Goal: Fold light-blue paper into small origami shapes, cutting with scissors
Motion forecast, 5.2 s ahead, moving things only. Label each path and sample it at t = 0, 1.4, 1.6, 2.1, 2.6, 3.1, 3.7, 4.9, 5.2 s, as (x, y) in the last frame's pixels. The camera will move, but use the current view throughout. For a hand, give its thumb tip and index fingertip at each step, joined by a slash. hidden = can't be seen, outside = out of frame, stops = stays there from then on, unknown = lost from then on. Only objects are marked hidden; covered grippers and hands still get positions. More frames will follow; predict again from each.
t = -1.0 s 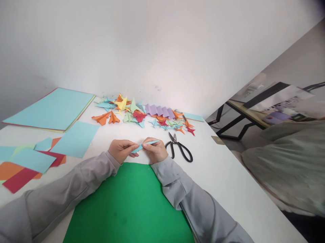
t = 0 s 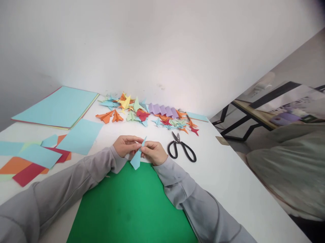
light-blue folded paper airplane: (138, 156) (143, 151) (143, 152) (142, 154) (143, 155) (142, 154) (142, 153) (143, 156) (144, 157)
left hand: (142, 146)/(144, 142) (139, 143)/(141, 136) (139, 144)/(142, 136) (142, 146)/(142, 141) (142, 147)/(143, 141) (142, 145)/(142, 139) (143, 145)/(140, 138) (145, 151)/(145, 142) (144, 147)/(145, 142)
right hand: (141, 148)/(141, 152) (144, 144)/(146, 142) (145, 143)/(145, 142) (144, 146)/(143, 144) (143, 148)/(142, 145) (143, 146)/(142, 143) (143, 146)/(142, 142) (143, 148)/(143, 145) (144, 149)/(144, 146)

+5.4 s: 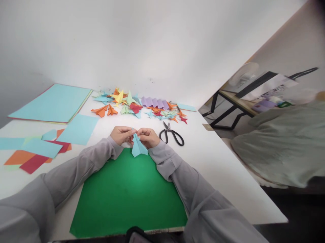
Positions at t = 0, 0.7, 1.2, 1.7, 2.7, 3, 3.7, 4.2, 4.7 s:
light-blue folded paper airplane: (138, 145) (143, 144) (145, 143) (143, 135) (145, 131) (147, 130) stops
left hand: (137, 131)/(137, 133) (138, 140)/(139, 125) (139, 140)/(143, 134) (138, 137)/(138, 132) (139, 137)/(138, 140) (140, 137)/(138, 141) (140, 136)/(138, 138) (140, 137)/(139, 141) (140, 138)/(139, 141)
right hand: (137, 138)/(137, 135) (141, 136)/(140, 134) (141, 136)/(140, 133) (142, 131)/(140, 132) (138, 134)/(138, 134) (141, 129)/(144, 132) (141, 132)/(140, 132) stops

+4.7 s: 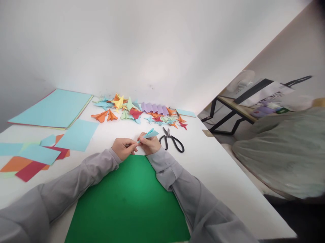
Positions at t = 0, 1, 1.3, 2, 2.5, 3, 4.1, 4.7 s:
light-blue folded paper airplane: (148, 135) (145, 137) (145, 138) (145, 138) (143, 138) (140, 139) stops
left hand: (140, 144)/(139, 148) (138, 144)/(138, 148) (137, 144)/(137, 149) (139, 144)/(140, 146) (138, 142)/(140, 144) (137, 141)/(139, 142) (137, 141)/(136, 136) (138, 140)/(138, 138)

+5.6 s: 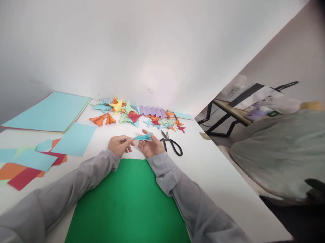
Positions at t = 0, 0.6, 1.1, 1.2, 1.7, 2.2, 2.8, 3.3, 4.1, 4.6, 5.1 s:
left hand: (135, 139)/(135, 143) (135, 140)/(135, 140) (134, 144)/(141, 142) (134, 144)/(142, 143) (138, 144)/(140, 140) (135, 141)/(139, 141) (137, 141)/(139, 138) (136, 143)/(137, 144) stops
right hand: (149, 135)/(144, 131) (142, 136)/(148, 135) (140, 139)/(141, 143) (141, 139)/(141, 143) (140, 139)/(140, 140) (137, 144)/(139, 140) (138, 143)/(139, 141) (137, 143)/(138, 141) (138, 142)/(139, 143) (141, 139)/(142, 139) (143, 139)/(144, 138)

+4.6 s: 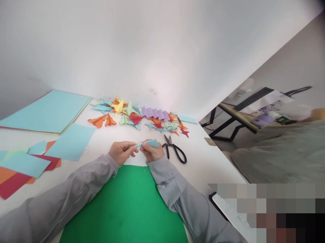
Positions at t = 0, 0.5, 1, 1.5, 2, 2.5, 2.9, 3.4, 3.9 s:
light-blue folded paper airplane: (149, 144) (150, 143) (150, 142) (149, 143) (148, 143) (144, 146) (143, 146) (140, 142) (140, 140)
right hand: (142, 143)/(143, 144) (144, 144)/(145, 142) (143, 145)/(144, 141) (143, 145)/(145, 142) (142, 146)/(143, 143) (141, 147)/(142, 145) (142, 147)/(144, 147) (150, 139)/(144, 137) (136, 146)/(138, 146)

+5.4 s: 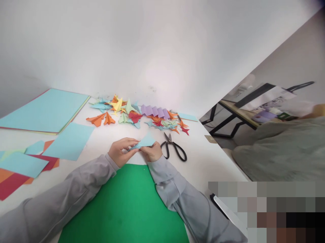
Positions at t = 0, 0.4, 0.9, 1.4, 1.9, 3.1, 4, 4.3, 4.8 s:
light-blue folded paper airplane: (145, 142) (144, 144) (142, 141) (143, 144) (144, 143) (150, 137) (149, 138) (148, 138) (146, 139)
left hand: (138, 149)/(140, 144) (137, 147)/(139, 143) (134, 145)/(134, 150) (137, 148)/(138, 149) (136, 147)/(138, 144) (135, 145)/(135, 146) (137, 148)/(132, 154) (139, 148)/(132, 153) (138, 148)/(128, 158)
right hand: (138, 147)/(140, 144) (137, 148)/(139, 145) (139, 148)/(141, 136) (140, 143)/(140, 144) (140, 144)/(142, 143) (145, 140)/(145, 137) (144, 138)/(146, 139) (142, 140)/(144, 140) (142, 141)/(143, 141)

